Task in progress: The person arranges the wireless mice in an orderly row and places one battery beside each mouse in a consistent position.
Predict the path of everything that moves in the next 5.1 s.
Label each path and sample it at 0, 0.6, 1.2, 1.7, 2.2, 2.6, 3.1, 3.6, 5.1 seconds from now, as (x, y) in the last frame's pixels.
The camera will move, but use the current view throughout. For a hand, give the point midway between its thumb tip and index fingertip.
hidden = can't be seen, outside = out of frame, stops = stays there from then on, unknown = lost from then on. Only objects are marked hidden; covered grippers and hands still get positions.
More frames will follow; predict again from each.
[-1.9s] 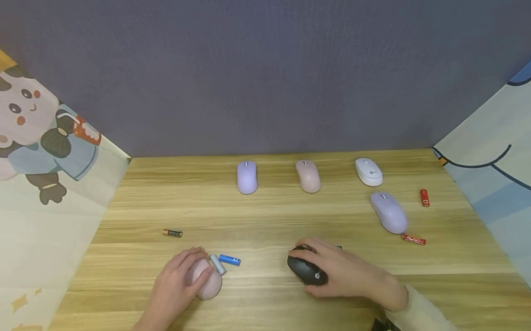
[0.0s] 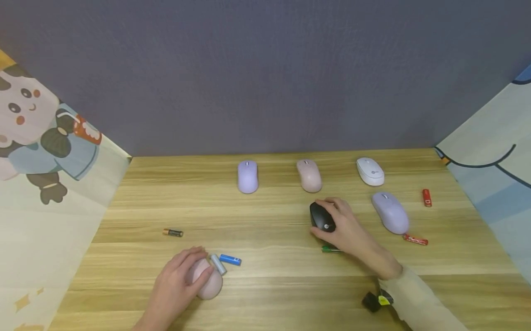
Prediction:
pale pink wireless mouse: (205, 279) (205, 279) (205, 279) (205, 279) (205, 279) (205, 279) (205, 279) (205, 279) (189, 282)
right hand: (316, 216) (317, 214) (316, 212) (315, 212) (314, 211) (314, 212) (314, 212) (318, 209) (329, 211)

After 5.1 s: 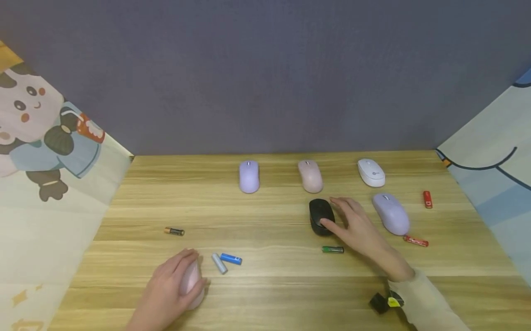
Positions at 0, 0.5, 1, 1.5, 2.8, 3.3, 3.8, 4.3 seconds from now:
pale pink wireless mouse: (190, 280) (187, 281) (186, 277) (185, 279) (183, 275) (184, 274) (184, 265) (190, 254)
left hand: (203, 270) (200, 273) (197, 270) (194, 272) (192, 269) (192, 268) (191, 261) (196, 249)

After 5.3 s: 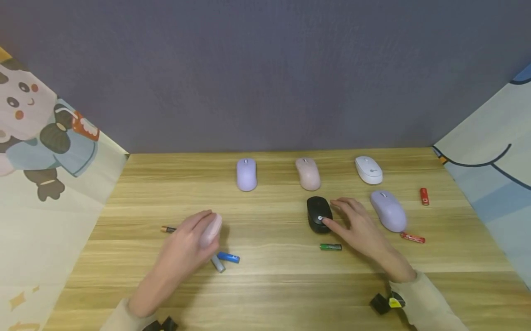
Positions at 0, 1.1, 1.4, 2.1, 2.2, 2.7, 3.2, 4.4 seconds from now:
pale pink wireless mouse: (208, 232) (238, 214) (242, 213) (246, 211) (246, 211) (248, 212) (247, 214) (248, 217)
left hand: (215, 227) (246, 211) (249, 209) (252, 205) (252, 205) (254, 207) (255, 211) (257, 212)

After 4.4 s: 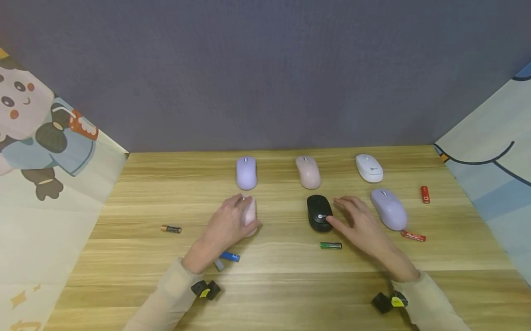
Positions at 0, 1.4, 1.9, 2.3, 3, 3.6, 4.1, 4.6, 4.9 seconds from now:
red battery: (425, 194) (425, 194) (425, 194) (425, 194) (426, 195) (428, 193) (426, 191) (422, 188) (416, 184)
right hand: (334, 211) (379, 191) (401, 186) (418, 186) (427, 189) (429, 192) (429, 191) (424, 187) (421, 183)

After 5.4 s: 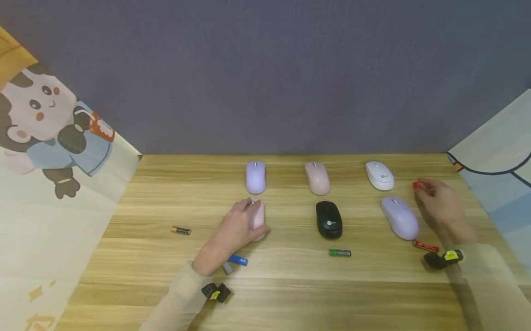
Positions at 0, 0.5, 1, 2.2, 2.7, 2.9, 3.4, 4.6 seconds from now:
red battery: (420, 186) (411, 179) (404, 176) (400, 175) (399, 175) (402, 185) stops
right hand: (424, 184) (415, 178) (407, 174) (403, 175) (404, 177) (406, 186) (407, 186) (410, 190)

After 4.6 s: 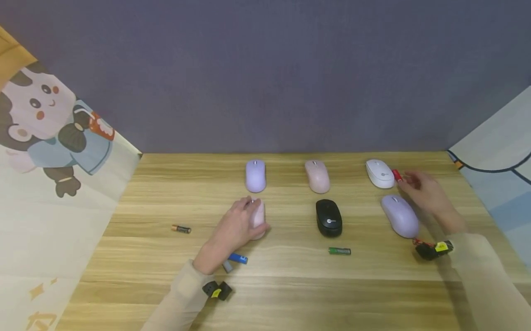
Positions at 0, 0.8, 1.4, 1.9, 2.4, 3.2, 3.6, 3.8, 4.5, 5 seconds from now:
right hand: (408, 178) (417, 189) (425, 203) (428, 215) (427, 228) (425, 241) (428, 246) (427, 247) (427, 246) (431, 242)

